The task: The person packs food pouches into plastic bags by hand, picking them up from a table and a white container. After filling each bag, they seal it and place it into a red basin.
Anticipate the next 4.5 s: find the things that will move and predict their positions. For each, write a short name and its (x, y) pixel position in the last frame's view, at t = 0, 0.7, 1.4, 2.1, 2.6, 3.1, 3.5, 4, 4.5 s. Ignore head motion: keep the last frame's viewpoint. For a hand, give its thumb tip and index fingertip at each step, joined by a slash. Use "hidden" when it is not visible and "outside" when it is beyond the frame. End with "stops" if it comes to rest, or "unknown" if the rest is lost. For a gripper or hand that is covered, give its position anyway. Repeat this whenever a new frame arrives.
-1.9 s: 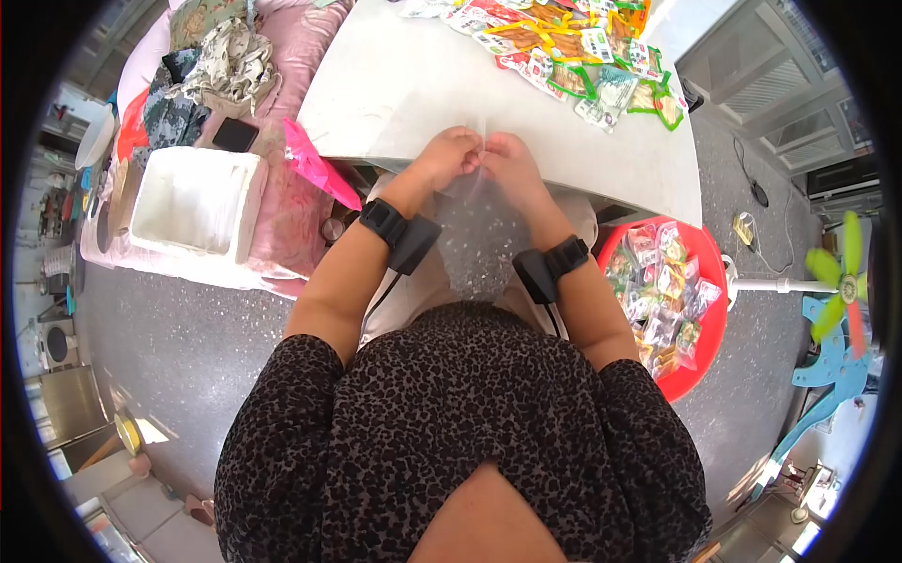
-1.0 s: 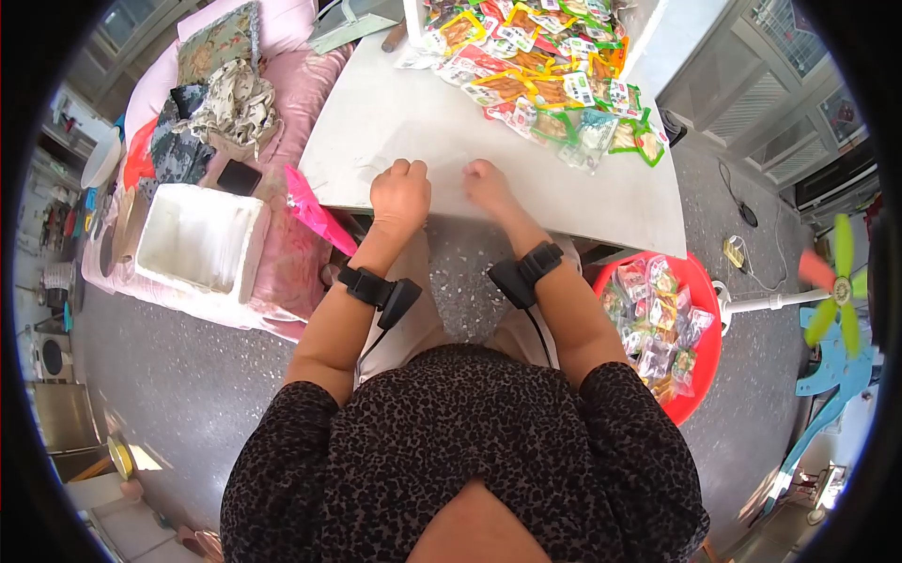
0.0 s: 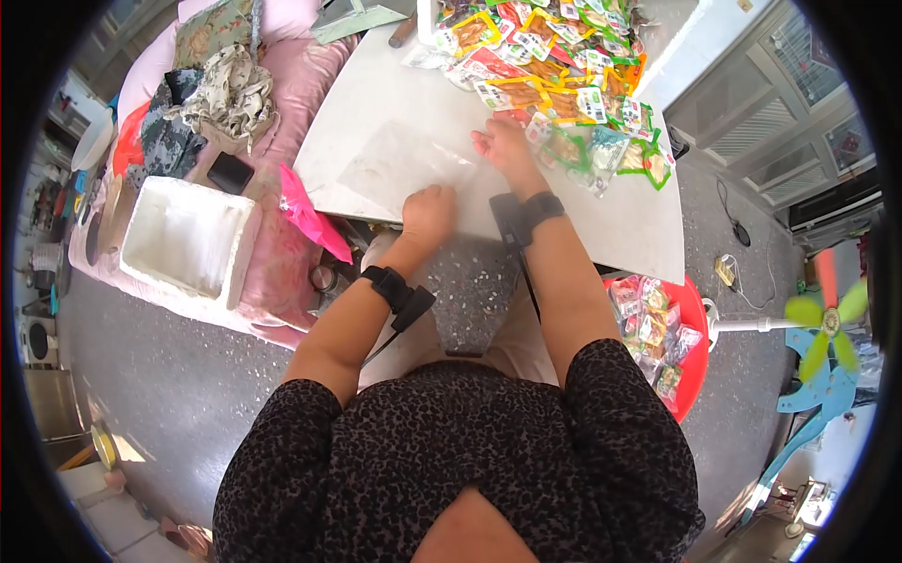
clear plastic zip bag: (406, 166) (405, 169) (403, 176) (407, 180) (409, 175) (415, 184) (414, 186) (423, 174) (415, 162)
yellow food pouch: (510, 94) (495, 146) (516, 198) (490, 201) (477, 190) (460, 194) (462, 197) (450, 196) (424, 156)
left hand: (449, 205)/(445, 203) (447, 203)/(445, 201) (450, 195)/(447, 194) (455, 195)/(453, 191) (444, 188)/(442, 181) (452, 206)/(454, 194) (450, 202)/(458, 190) (458, 212)/(457, 207) (454, 205)/(453, 203)
right hand: (487, 123)/(493, 116) (516, 157)/(523, 161) (546, 184)/(551, 172) (512, 187)/(516, 176) (503, 183)/(508, 171) (486, 189)/(493, 179) (487, 191)/(493, 182) (486, 206)/(489, 193) (526, 161)/(526, 153)

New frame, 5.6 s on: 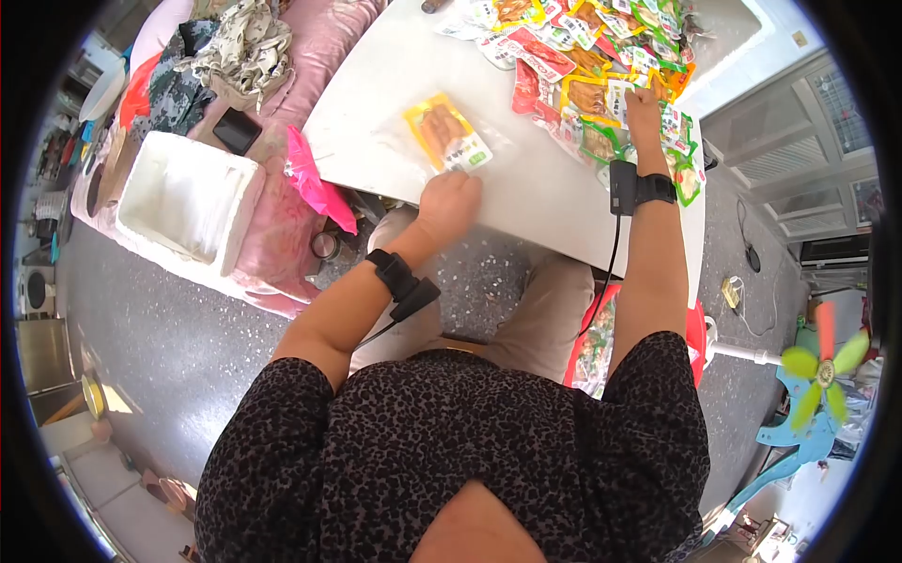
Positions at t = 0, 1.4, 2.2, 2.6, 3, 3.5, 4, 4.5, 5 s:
clear plastic zip bag: (440, 135) (456, 160) (451, 158) (449, 155) (446, 154) (448, 157) (452, 165) stops
yellow food pouch: (447, 134) (463, 150) (466, 149) (466, 144) (462, 141) (464, 145) (466, 153) stops
yellow food pouch: (596, 99) (451, 171) (437, 167) (437, 166) (434, 165) (436, 165) (444, 171) stops
yellow food pouch: hidden (619, 88) (619, 88) (619, 88) (612, 86) (603, 83) (571, 205) (523, 266) (551, 252)
left hand: (471, 194)/(471, 191) (503, 210)/(499, 205) (492, 208)/(490, 206) (491, 211)/(492, 206) (492, 212)/(492, 205) (490, 214)/(488, 210) (526, 242)/(524, 203) (517, 253)/(530, 237) (522, 252)/(524, 232)
right hand: (627, 93)/(628, 98) (514, 200)/(514, 200) (617, 113)/(615, 113) (606, 79)/(606, 81) (596, 67)/(597, 74) (614, 96)/(615, 98) (620, 201)/(619, 202) (572, 267)/(553, 254) (571, 273)/(570, 254)

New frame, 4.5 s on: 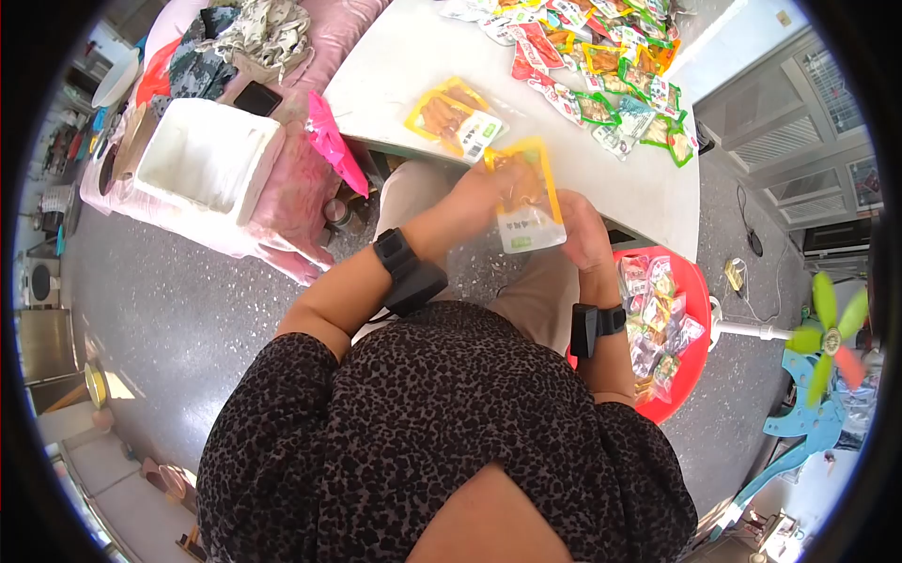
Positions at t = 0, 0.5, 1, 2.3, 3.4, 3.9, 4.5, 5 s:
clear plastic zip bag: (459, 118) (459, 118) (459, 118) (461, 114) (455, 116) (459, 120) (458, 115) (491, 159)
yellow food pouch: (452, 124) (452, 124) (452, 124) (446, 120) (433, 118) (436, 124) (430, 117) (452, 178)
yellow food pouch: (526, 194) (552, 185) (549, 193) (560, 172) (484, 137) (477, 113) (473, 110) (512, 188)
left hand: (520, 176)/(531, 166) (524, 181)/(525, 167) (510, 152)/(522, 179) (498, 152)/(491, 147) (497, 163)/(493, 157) (491, 172)/(494, 161) (471, 159)/(479, 151) (486, 91)/(486, 91)
right hand: (571, 194)/(553, 187) (571, 205)/(569, 190) (570, 213)/(566, 202) (583, 185)/(581, 172) (517, 156)/(512, 154) (497, 135)/(492, 129) (549, 157)/(549, 154) (570, 131)/(572, 107)

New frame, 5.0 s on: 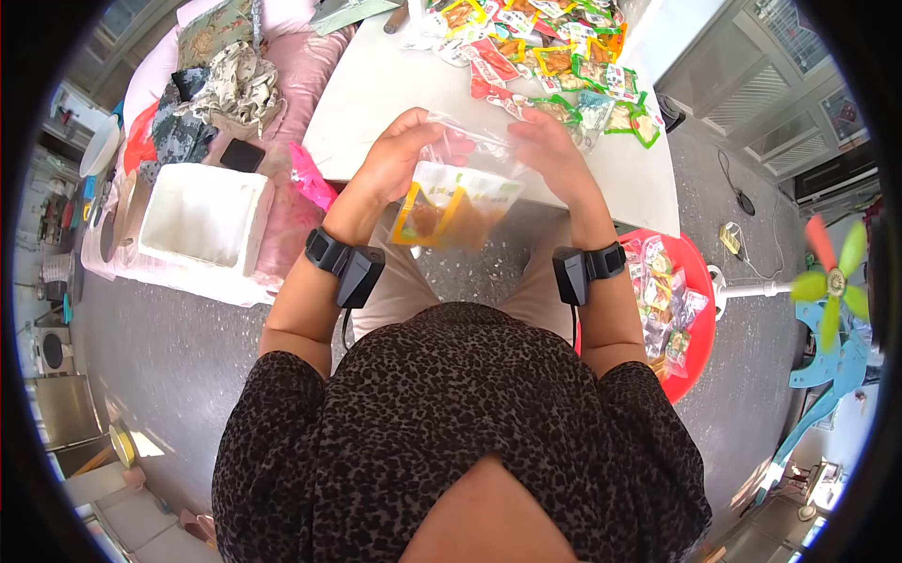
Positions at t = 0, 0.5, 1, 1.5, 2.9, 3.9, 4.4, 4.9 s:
clear plastic zip bag: (458, 183) (524, 234) (650, 282) (670, 332) (640, 306) hidden hidden hidden
yellow food pouch: (427, 207) (499, 230) (632, 272) hidden hidden hidden hidden hidden
yellow food pouch: (478, 207) (534, 251) (636, 292) hidden hidden hidden hidden hidden
clear plastic zip bag: hidden hidden hidden hidden hidden hidden (212, 230) (234, 181)
left hand: (438, 127)/(438, 127) (505, 190)/(510, 190) (555, 208)/(563, 215) (468, 239)/(468, 244) (449, 264)/(448, 266) (217, 221)/(204, 220) (215, 227)/(217, 228) (230, 185)/(237, 185)
right hand: (521, 145)/(521, 122) (556, 244)/(555, 231) (663, 290)/(661, 288) (680, 347)/(679, 348) (633, 306)/(633, 304) (552, 241)/(553, 233) stops

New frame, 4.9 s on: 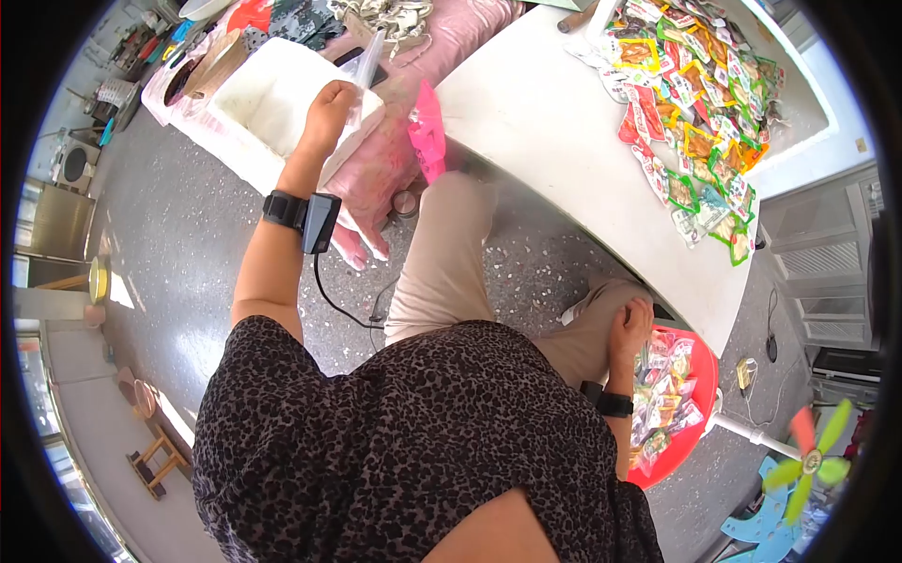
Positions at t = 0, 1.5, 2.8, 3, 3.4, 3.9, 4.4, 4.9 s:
clear plastic zip bag: (359, 87) (541, 217) (555, 143) stops
green food pouch: (684, 194) (684, 194) (684, 194) (684, 194) (681, 191) (680, 194) (661, 230) (663, 224)
left hand: (352, 90)/(359, 93) (575, 248)/(566, 233) (572, 184)/(568, 181) stops
right hand: (625, 311)/(631, 304) (589, 233)/(575, 232) (632, 201)/(637, 195) (665, 202)/(676, 190) (660, 207)/(664, 199) (665, 193)/(666, 184) (676, 266)/(683, 258) (634, 239)/(667, 228)

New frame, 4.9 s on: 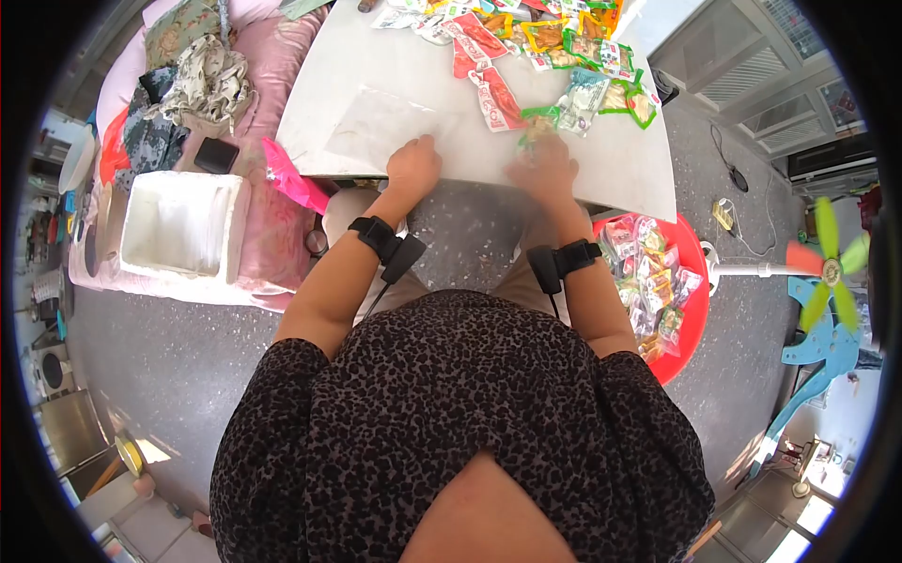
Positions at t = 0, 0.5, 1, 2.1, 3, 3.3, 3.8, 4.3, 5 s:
clear plastic zip bag: (386, 127) (385, 128) (390, 133) (400, 133) (402, 120) stops
green food pouch: (537, 132) (541, 141) (483, 155) (482, 146) (408, 119) stops
green food pouch: (582, 46) (582, 46) (582, 46) (582, 46) (582, 46) (582, 46) (553, 66) (526, 103) (544, 107)
left hand: (432, 151)/(425, 150) (431, 153)/(427, 151) (438, 154)/(433, 154) (452, 154)/(451, 155) (446, 148)/(444, 147) stops
right hand: (515, 163)/(542, 134) (561, 145)/(553, 137) (512, 149)/(501, 143) (496, 150)/(488, 142) (466, 142)/(460, 141) (543, 76)/(539, 76) (538, 59)/(533, 60) (544, 112)/(557, 109) (565, 109)/(563, 100)

